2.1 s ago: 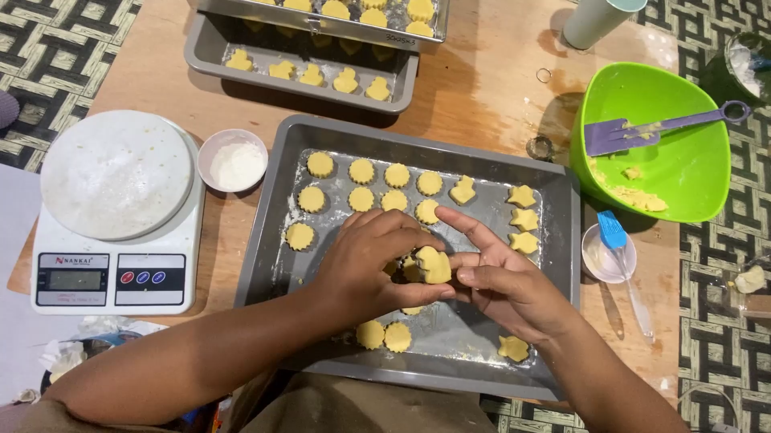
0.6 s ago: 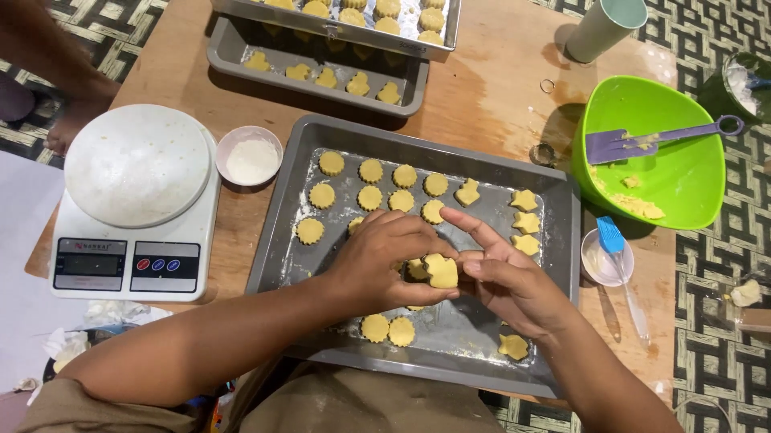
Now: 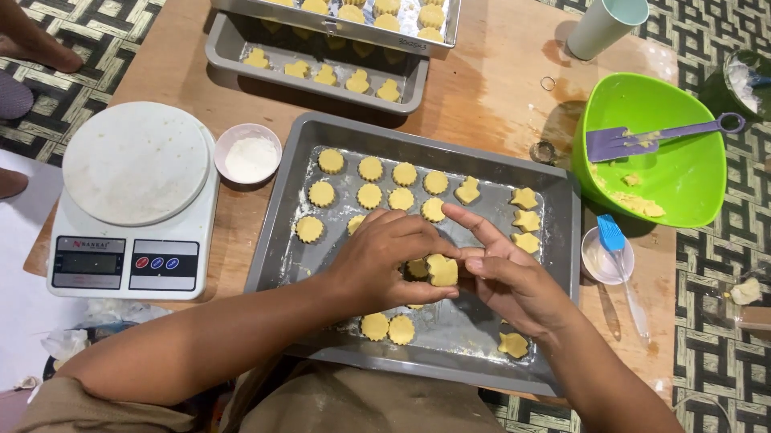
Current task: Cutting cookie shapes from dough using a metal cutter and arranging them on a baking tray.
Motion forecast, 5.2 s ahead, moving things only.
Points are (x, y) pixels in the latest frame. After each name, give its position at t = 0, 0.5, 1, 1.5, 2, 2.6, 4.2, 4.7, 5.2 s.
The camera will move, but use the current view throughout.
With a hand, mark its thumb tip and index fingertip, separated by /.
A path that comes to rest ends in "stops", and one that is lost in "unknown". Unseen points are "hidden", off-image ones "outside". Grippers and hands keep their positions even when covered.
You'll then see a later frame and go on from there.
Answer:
duck-shaped dough cookie: (442, 269) (444, 272) (451, 284) (454, 280) (456, 265) (464, 291) (462, 265) stops
duck-shaped metal cookie cutter: (418, 267) (420, 269) (430, 281) hidden hidden (306, 297) (290, 302) stops
left hand: (453, 291)/(454, 253) (455, 296)/(457, 258) (443, 291)/(458, 264) (448, 262)/(458, 255) (421, 248)/(427, 240) (328, 313)/(321, 269) (336, 307)/(329, 268) stops
right hand: (475, 264)/(453, 214) (477, 274)/(447, 216) (458, 319)/(433, 223) (433, 306)/(441, 214) (464, 268)/(445, 222) (470, 316)/(448, 278) unknown

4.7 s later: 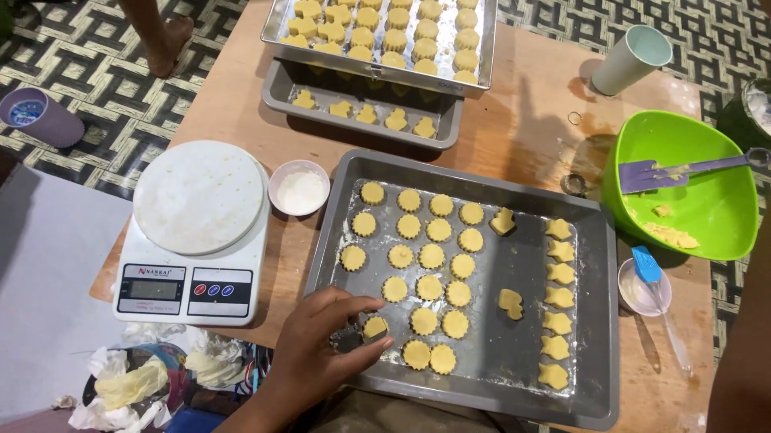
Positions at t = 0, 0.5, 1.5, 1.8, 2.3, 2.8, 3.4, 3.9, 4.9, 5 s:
duck-shaped dough cookie: (511, 303) (511, 303) (511, 303) (511, 303) (517, 319) (522, 333) (517, 319) (517, 319) (516, 333) (519, 338)
duck-shaped metal cookie cutter: (348, 336) (349, 335) (352, 327) (353, 328) (352, 329) (354, 330) (355, 331) (353, 331) (365, 329) (365, 329)

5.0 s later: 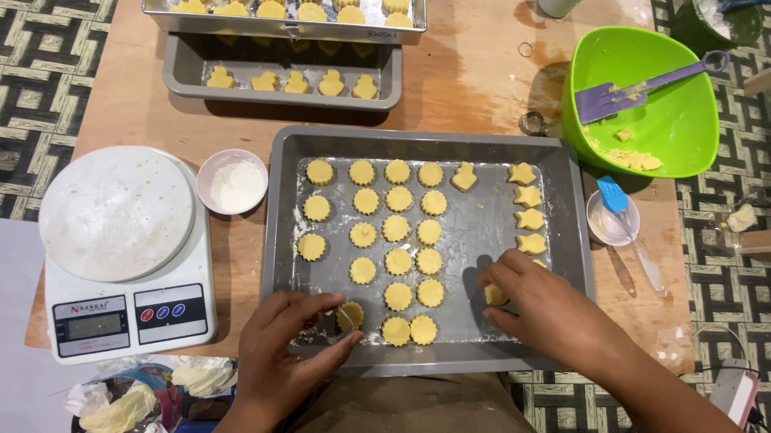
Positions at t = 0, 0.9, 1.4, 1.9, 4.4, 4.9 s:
duck-shaped dough cookie: (495, 293) (494, 190) (488, 178) stops
right hand: (490, 317)/(483, 294) (494, 201)/(497, 189) (501, 183)/(492, 163) (481, 193)/(481, 163) unknown

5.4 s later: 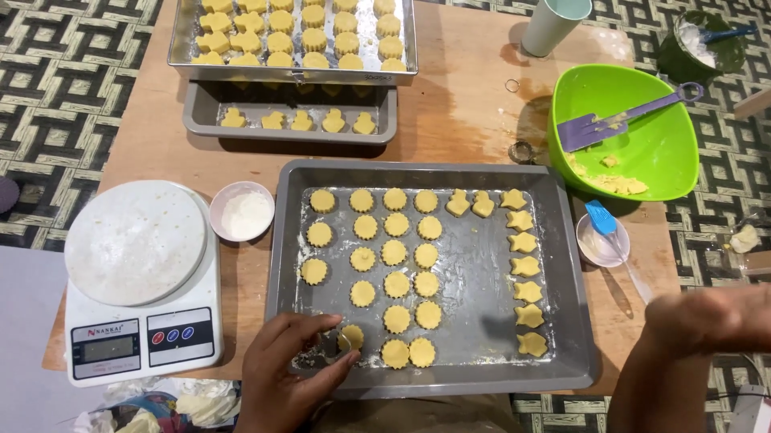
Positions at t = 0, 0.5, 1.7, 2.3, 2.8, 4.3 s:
duck-shaped metal cookie cutter: (331, 342) (331, 341) (436, 360) (474, 277) (470, 272) (470, 272)
left hand: (353, 354)/(337, 317) (357, 352)/(337, 318) (452, 392)/(440, 337) (303, 341)/(282, 307) (344, 360)/(334, 323) (389, 424)/(320, 284)

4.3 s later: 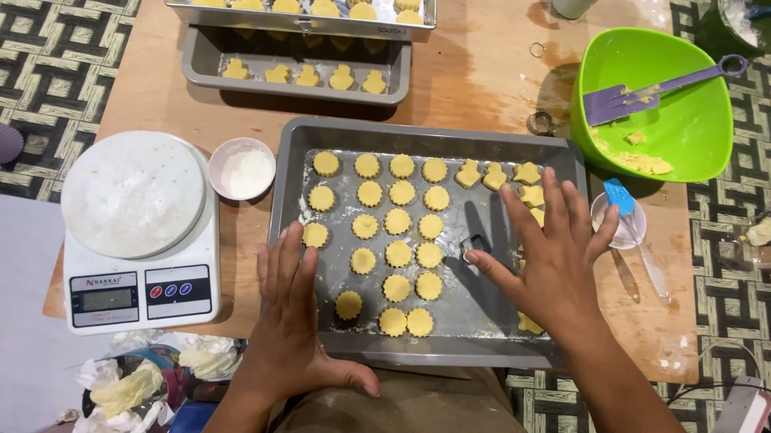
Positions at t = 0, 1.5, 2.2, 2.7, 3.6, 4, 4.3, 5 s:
left hand: (380, 395)/(313, 251) (379, 384)/(294, 253) (380, 372)/(297, 256) (352, 300)/(283, 171) (321, 237)/(301, 191) (336, 228)/(314, 185) (339, 232)/(321, 186) (354, 269)/(351, 229)
right hand: (475, 259)/(501, 193) (583, 268)/(732, 276) (678, 340)/(769, 364) outside (623, 135)/(624, 142) (593, 146)/(580, 112) (595, 127)/(581, 118) (636, 128)/(636, 119)

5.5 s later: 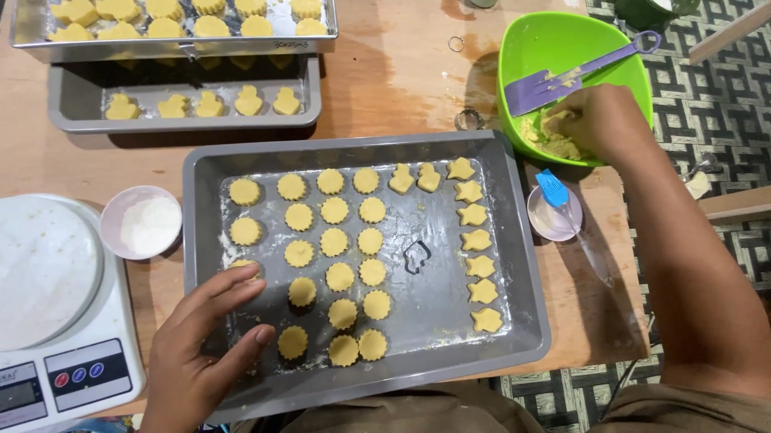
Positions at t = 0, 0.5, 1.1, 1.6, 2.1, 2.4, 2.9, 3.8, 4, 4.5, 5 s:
small lump of yellow dough: (554, 123) (646, 81) (634, 103) (648, 103) (639, 110) (619, 112) (597, 107) hidden hidden (628, 133) (624, 119)
right hand: (553, 125)/(552, 118) (648, 79)/(650, 66) (641, 98)/(642, 84) (652, 95)/(652, 79) (677, 79)/(639, 90) (629, 94)/(625, 85) (589, 110)/(591, 89) (604, 106)/(604, 93) (609, 108)/(607, 92) (638, 99)/(644, 63) (650, 85)/(643, 68)

